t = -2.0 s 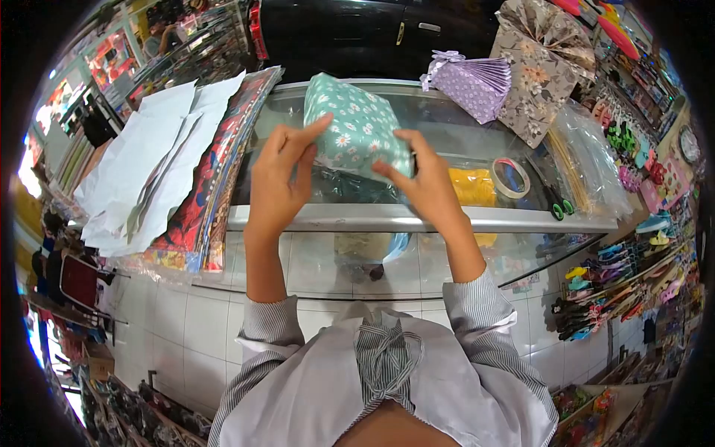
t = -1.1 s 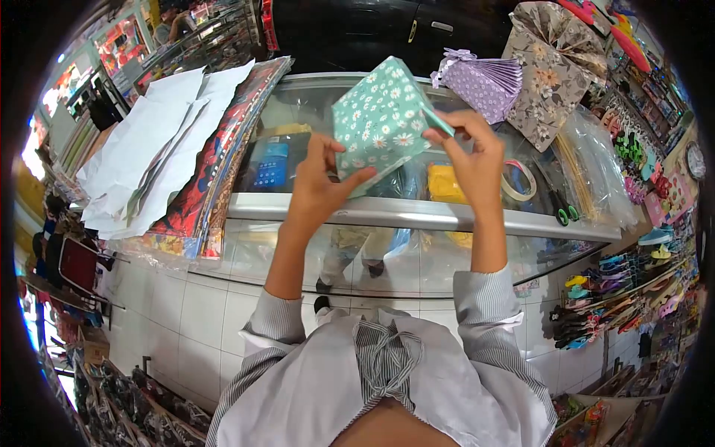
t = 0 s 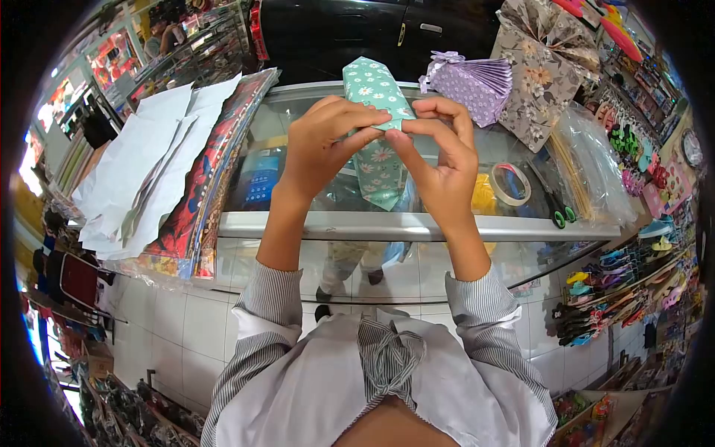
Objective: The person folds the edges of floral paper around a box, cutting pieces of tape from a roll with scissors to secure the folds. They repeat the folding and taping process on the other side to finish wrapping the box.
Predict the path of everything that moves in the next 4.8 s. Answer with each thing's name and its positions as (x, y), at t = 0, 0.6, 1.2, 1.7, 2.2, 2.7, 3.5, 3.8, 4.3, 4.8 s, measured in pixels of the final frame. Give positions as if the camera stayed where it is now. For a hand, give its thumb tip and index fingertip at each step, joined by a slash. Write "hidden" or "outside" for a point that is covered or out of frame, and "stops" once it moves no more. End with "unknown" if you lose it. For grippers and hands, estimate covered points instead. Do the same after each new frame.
left hand: (376, 133)/(382, 116) (379, 134)/(381, 118) (386, 126)/(384, 116) (389, 124)/(385, 114) (392, 135)/(384, 118) (391, 151)/(391, 111) (385, 136)/(404, 119) (388, 156)/(403, 128) (369, 138)/(370, 112) (371, 133)/(378, 120)
right hand: (387, 141)/(402, 132) (386, 135)/(401, 119) (395, 119)/(391, 109) (397, 135)/(394, 112) (390, 170)/(410, 132) (398, 167)/(409, 139) (392, 168)/(409, 139) (394, 168)/(408, 138) (391, 159)/(417, 113) (404, 129)/(393, 117)

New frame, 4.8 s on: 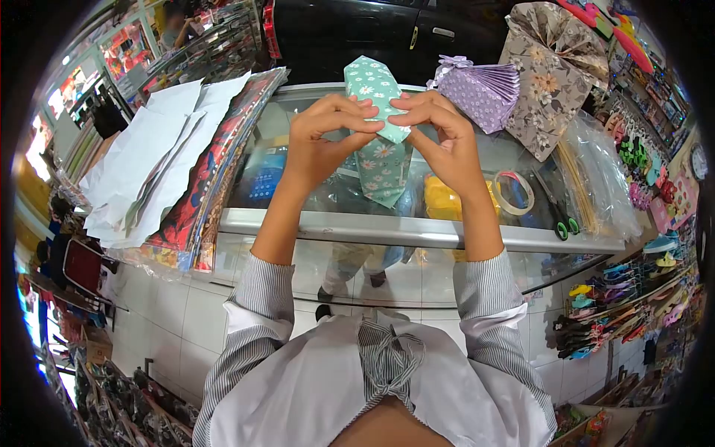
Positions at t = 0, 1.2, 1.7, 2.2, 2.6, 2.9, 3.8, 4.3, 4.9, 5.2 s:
box wrapped in green floral paper: (378, 129) (376, 128) (366, 126) (337, 139) (354, 141) (381, 134) (366, 139) stops
left hand: (371, 136)/(377, 123) (380, 125)/(380, 113) (362, 122)/(360, 110) (320, 162)/(301, 132) (337, 173)/(313, 156) (373, 187)/(345, 173) (362, 124)/(362, 116) (354, 127)/(352, 114) (364, 159)/(371, 113) (352, 138)/(362, 117)
right hand: (403, 133)/(392, 120) (397, 125)/(398, 116) (396, 143)/(413, 88) (364, 168)/(370, 132) (393, 168)/(394, 136) (411, 136)/(408, 117) (371, 138)/(385, 121) (360, 153)/(373, 123) (374, 145)/(380, 119) (378, 141)/(379, 122)

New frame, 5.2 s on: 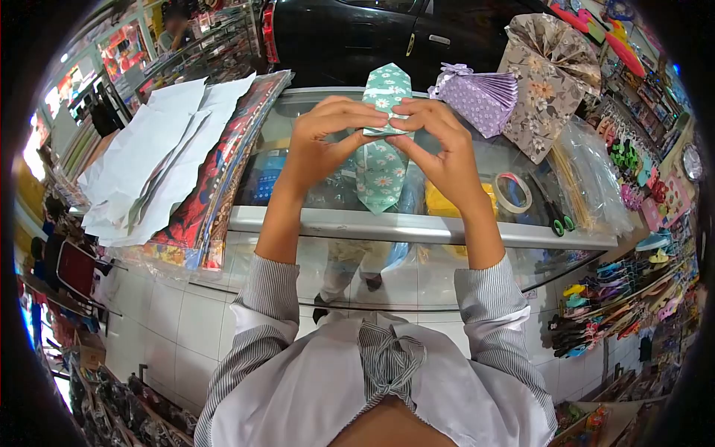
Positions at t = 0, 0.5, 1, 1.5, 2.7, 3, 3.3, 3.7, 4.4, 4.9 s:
box wrapped in green floral paper: (383, 136) (382, 134) (384, 136) (349, 141) (362, 135) (370, 134) stops
left hand: (371, 137)/(383, 118) (364, 145)/(374, 134) (372, 144)/(381, 121) (320, 172)/(321, 132) (382, 201)/(350, 121) (377, 176)/(367, 114) (373, 146)/(378, 125) (370, 137)/(377, 122) (374, 148)/(384, 127) (381, 145)/(393, 133)
right hand: (396, 140)/(399, 124) (395, 148)/(391, 141) (387, 142)/(403, 118) (370, 181)/(396, 143) (381, 180)/(379, 128) (377, 171)/(395, 108) (385, 160)/(396, 114) (394, 140)/(398, 126) (383, 161)/(394, 154) (398, 151)/(408, 135)

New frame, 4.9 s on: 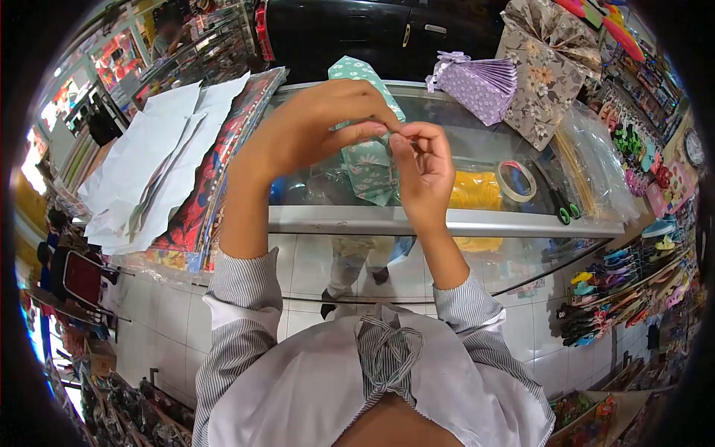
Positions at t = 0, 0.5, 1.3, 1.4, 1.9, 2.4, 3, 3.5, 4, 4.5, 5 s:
box wrapped in green floral paper: (365, 130) (365, 129) (379, 124) (378, 123) (380, 122) (360, 124) (362, 125) (373, 125) (372, 127) (377, 128) (380, 128)
left hand: (376, 138)/(387, 124) (380, 128)/(391, 108) (390, 124)/(397, 103) (391, 126)/(396, 102) (393, 122)/(399, 110) (361, 119)/(355, 114) (370, 117)/(365, 112) (385, 117)/(382, 112) (387, 117)/(382, 112) (389, 113)/(383, 108) (391, 114)/(389, 109)
right hand: (394, 142)/(404, 126) (381, 139)/(390, 121) (407, 128)/(406, 104) (407, 126)/(405, 104) (405, 130)/(406, 95) (376, 157)/(389, 105) (387, 145)/(388, 140) (403, 145)/(405, 136) (398, 143)/(398, 141) (406, 144)/(401, 141) (403, 143)/(408, 136)

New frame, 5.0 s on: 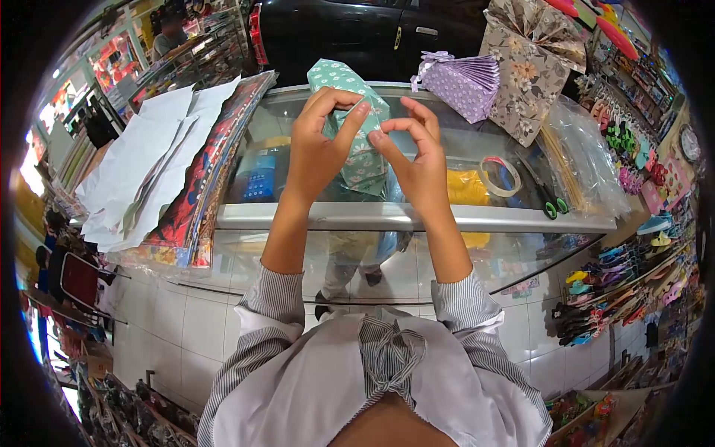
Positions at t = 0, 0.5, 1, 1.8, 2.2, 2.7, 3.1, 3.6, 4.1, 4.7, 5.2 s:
box wrapped in green floral paper: (353, 125) (351, 126) (350, 125) (350, 124) (308, 131) (324, 143) stops
left hand: (363, 111)/(361, 107) (363, 120)/(365, 105) (364, 114)/(362, 97) (363, 124)/(373, 97) (294, 165)/(286, 125) (308, 187)/(290, 155) (311, 182)/(290, 151) (298, 183)/(291, 146) (311, 178)/(293, 147) (285, 183)/(278, 173) (289, 183)/(279, 192)
right hand: (377, 139)/(382, 132) (375, 121)/(392, 103) (373, 124)/(373, 100) (392, 130)/(391, 104) (322, 167)/(357, 128) (351, 174)/(359, 142) (350, 171)/(359, 146) stops

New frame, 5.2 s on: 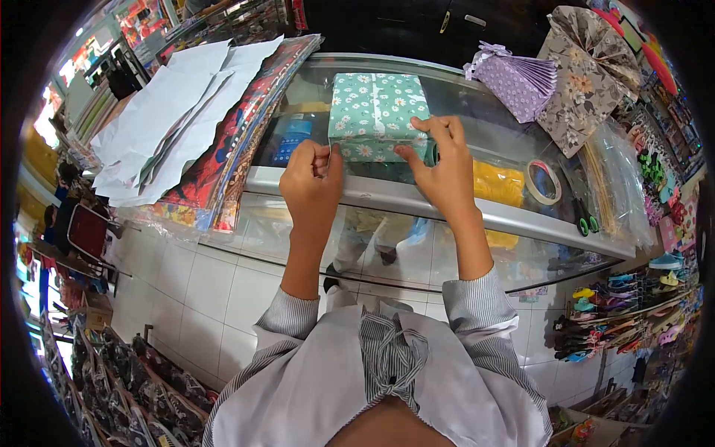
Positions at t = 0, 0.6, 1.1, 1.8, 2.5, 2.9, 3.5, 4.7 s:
box wrapped in green floral paper: (378, 117) (379, 115) (382, 115) (381, 115) (378, 113) (378, 114) (379, 116) (394, 113)
left hand: (335, 152)/(323, 161) (344, 144)/(329, 106) (349, 148)/(354, 116) (347, 146)/(354, 115) (355, 141)/(355, 113) (356, 144)/(355, 114) (357, 144)/(355, 116) (376, 150)/(363, 119)
right hand: (402, 148)/(416, 124) (401, 149)/(415, 125) (408, 161)/(420, 122) (418, 148)/(429, 130) (424, 155)/(400, 143) (429, 155)/(405, 142) (409, 144)/(420, 115) (465, 135)/(473, 118)

